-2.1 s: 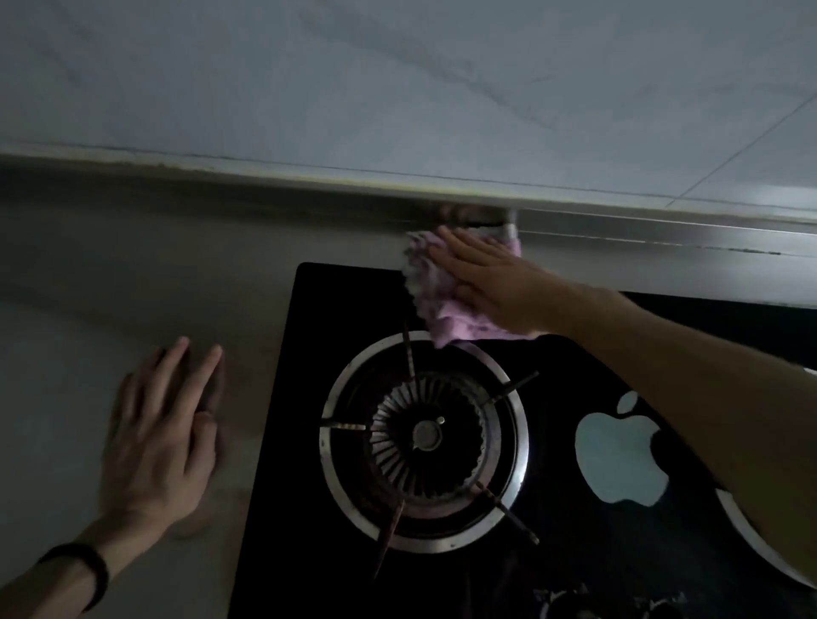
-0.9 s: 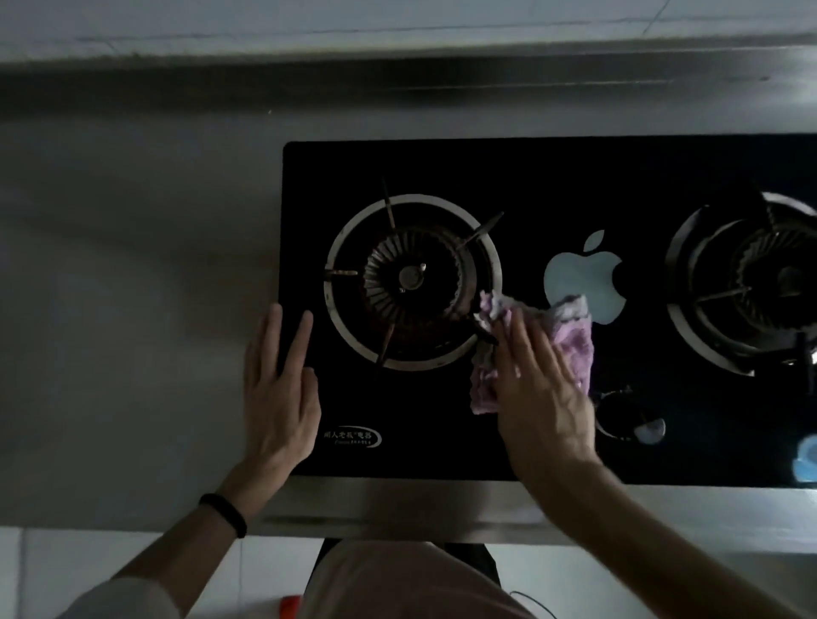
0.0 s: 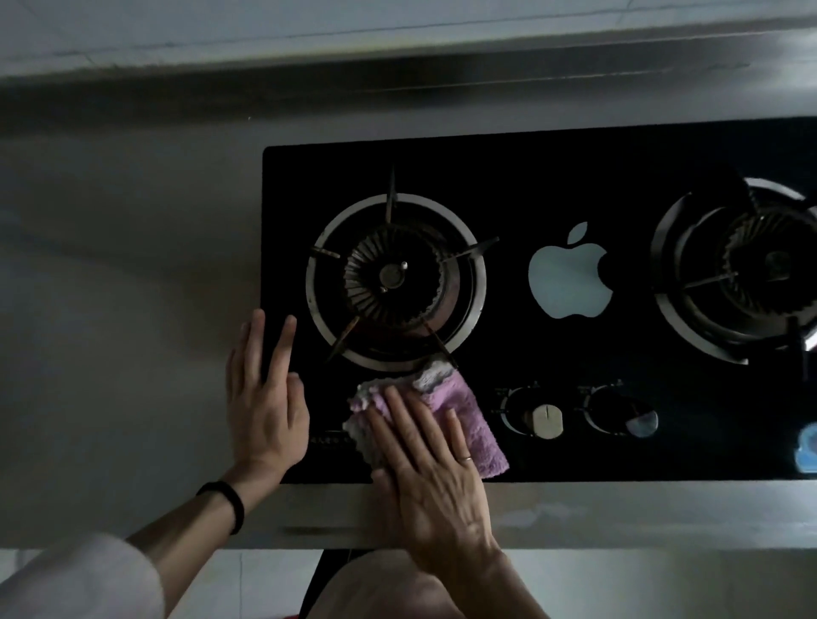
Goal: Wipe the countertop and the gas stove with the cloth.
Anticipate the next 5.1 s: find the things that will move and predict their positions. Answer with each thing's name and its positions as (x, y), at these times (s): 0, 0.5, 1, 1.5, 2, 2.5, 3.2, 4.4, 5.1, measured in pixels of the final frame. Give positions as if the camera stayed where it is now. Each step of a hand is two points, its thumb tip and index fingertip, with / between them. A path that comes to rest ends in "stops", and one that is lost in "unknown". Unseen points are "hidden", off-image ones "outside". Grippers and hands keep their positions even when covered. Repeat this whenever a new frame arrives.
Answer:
pink cleaning cloth: (425, 422) (391, 496) (561, 499) (515, 501) (642, 508) (601, 498) (576, 524) (742, 464) (654, 353)
left hand: (288, 370)/(286, 319) (285, 371)/(286, 320) (283, 371)/(288, 322) (306, 415)/(275, 367) (484, 448)/(472, 383) (470, 434)/(473, 378) (469, 437)/(470, 379) stops
right hand: (382, 466)/(380, 402) (346, 566)/(343, 490) (510, 544)/(511, 481) (472, 565)/(471, 494) (573, 544)/(594, 478) (553, 526)/(565, 470) (544, 555)/(545, 493) (672, 481)/(688, 415) (618, 358)/(589, 318)

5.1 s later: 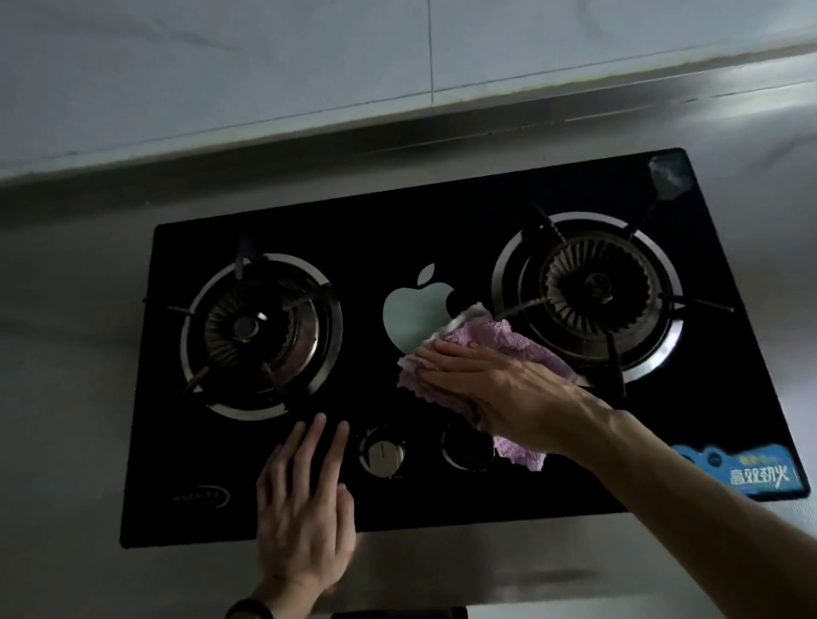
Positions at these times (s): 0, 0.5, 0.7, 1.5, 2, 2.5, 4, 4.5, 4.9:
pink cleaning cloth: (488, 380) (484, 373) (422, 331) (431, 247) (405, 300) (376, 220) (459, 337) (578, 416) (639, 442)
left hand: (336, 489)/(334, 426) (338, 490)/(335, 426) (338, 493)/(335, 427) (339, 496)/(337, 426) (337, 501)/(342, 423) (336, 478)/(334, 420) (430, 391)/(384, 293) (489, 399)/(421, 310) (504, 420)/(427, 312)
right hand: (457, 388)/(423, 351) (452, 388)/(422, 348) (394, 338)/(365, 295) (388, 245)/(391, 203) (369, 314)/(356, 268) (337, 219)/(332, 182) (431, 383)/(405, 335) (550, 445)/(525, 389) (605, 464)/(586, 407)

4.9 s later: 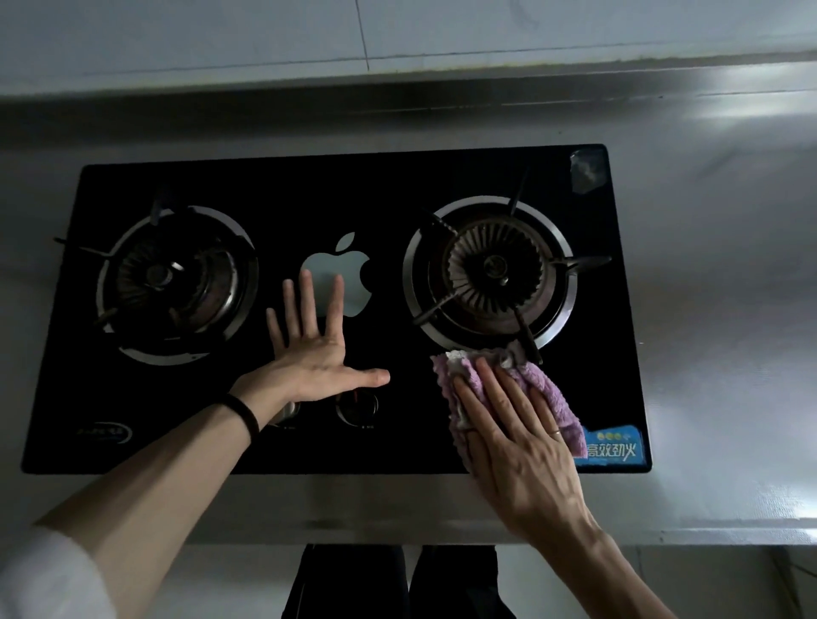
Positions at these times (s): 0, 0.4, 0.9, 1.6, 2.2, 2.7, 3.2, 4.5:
pink cleaning cloth: (508, 412) (583, 431) (593, 428) (601, 420) (665, 371) (696, 364) (700, 328) (714, 461)
left hand: (394, 383)/(338, 278) (399, 383)/(340, 275) (408, 369)/(336, 285) (389, 355)/(348, 270) (599, 373)/(585, 316) (640, 357)/(621, 300) (630, 339)/(620, 285) (622, 342)/(622, 282)
right hand: (476, 429)/(470, 378) (542, 440)/(544, 386) (543, 434)/(559, 376) (553, 436)/(551, 379) (624, 373)/(626, 323) (644, 380)/(648, 324) (650, 332)/(653, 283) (663, 474)/(667, 412)

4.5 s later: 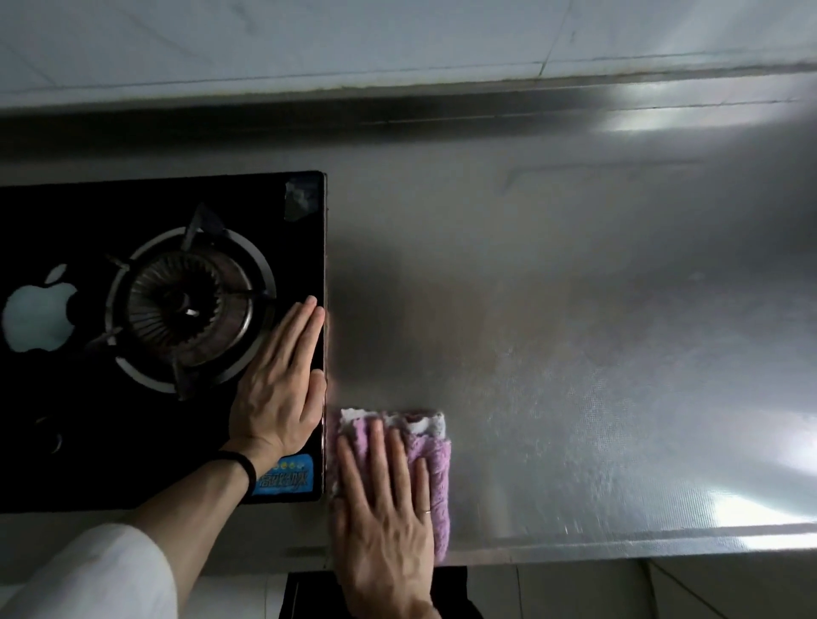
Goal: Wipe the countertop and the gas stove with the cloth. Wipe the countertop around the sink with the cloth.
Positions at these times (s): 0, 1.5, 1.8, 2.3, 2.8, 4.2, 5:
pink cleaning cloth: (392, 482) (428, 423) (439, 223) (460, 340) (480, 213) (542, 411) (595, 289)
left hand: (313, 369)/(315, 309) (316, 375)/(316, 312) (317, 371)/(316, 314) (314, 369)/(316, 312) (316, 370)/(315, 311) (472, 307)/(469, 255) (471, 309)/(467, 253)
right hand: (341, 498)/(354, 436) (389, 447)/(385, 388) (404, 231)/(400, 190) (420, 354)/(423, 302) (444, 217)/(443, 180) (486, 411)/(506, 362) (546, 299)/(558, 248)

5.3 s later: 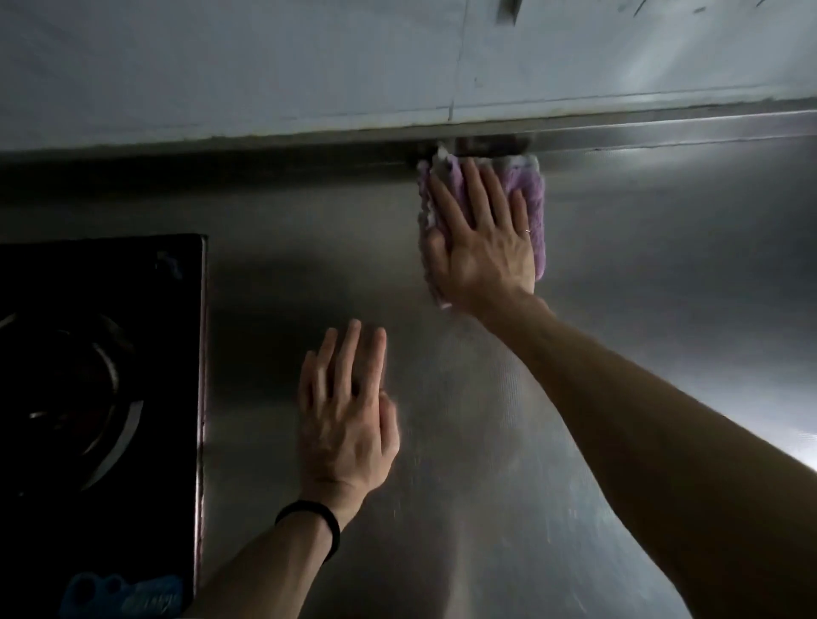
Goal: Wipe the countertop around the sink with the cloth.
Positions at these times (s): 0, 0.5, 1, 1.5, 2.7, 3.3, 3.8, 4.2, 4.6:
pink cleaning cloth: (483, 225) (491, 517) (486, 254) (582, 525) (666, 526) (664, 527) (628, 283) (670, 564) outside
left hand: (377, 393)/(369, 331) (375, 396)/(368, 331) (378, 395)/(370, 331) (375, 396)/(367, 332) (376, 394)/(369, 331) (517, 369)/(513, 304) stops
right hand: (437, 229)/(445, 177) (436, 539)/(444, 468) (439, 260)/(448, 207) (535, 542)/(535, 481) (620, 531)/(637, 472) (605, 537)/(618, 465) (578, 288)/(589, 232) (624, 597)/(605, 517) (775, 513)/(765, 454)

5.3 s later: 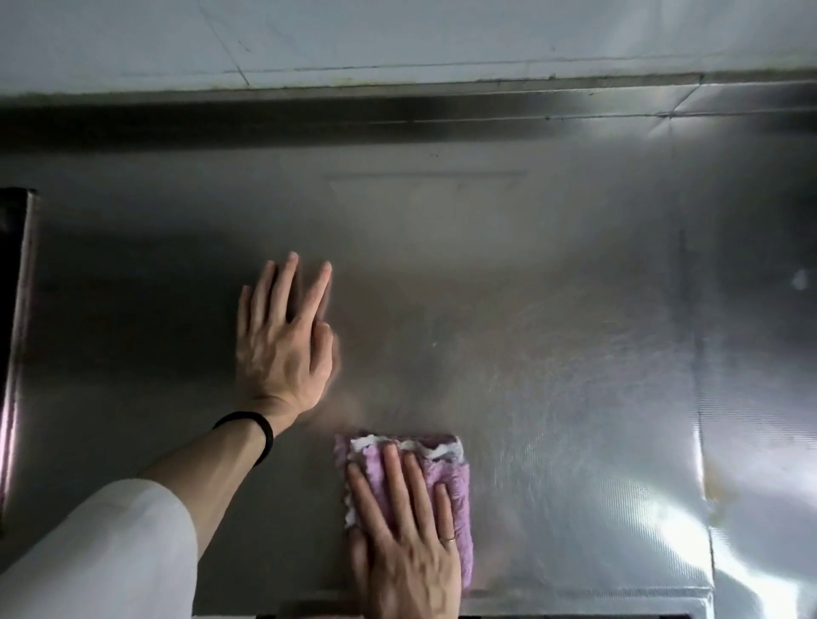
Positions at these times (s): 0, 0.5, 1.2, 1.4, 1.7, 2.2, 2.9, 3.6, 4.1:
pink cleaning cloth: (406, 510) (551, 431) (384, 253) (408, 212) (548, 182) (405, 232) (570, 294) (670, 491) (514, 444)
left hand: (318, 325)/(317, 264) (320, 323)/(319, 263) (325, 324)/(316, 273) (323, 327)/(319, 266) (322, 326)/(319, 265) (320, 325)/(319, 268) (360, 310)/(354, 242) (467, 272)/(473, 208) (471, 269)/(474, 208)
right hand: (360, 530)/(363, 459) (499, 438)/(512, 380) (333, 266)/(334, 215) (364, 224)/(356, 172) (505, 183)/(510, 137) (359, 241)/(362, 186) (515, 290)/(542, 237) (618, 483)/(646, 437) (461, 458)/(477, 394)

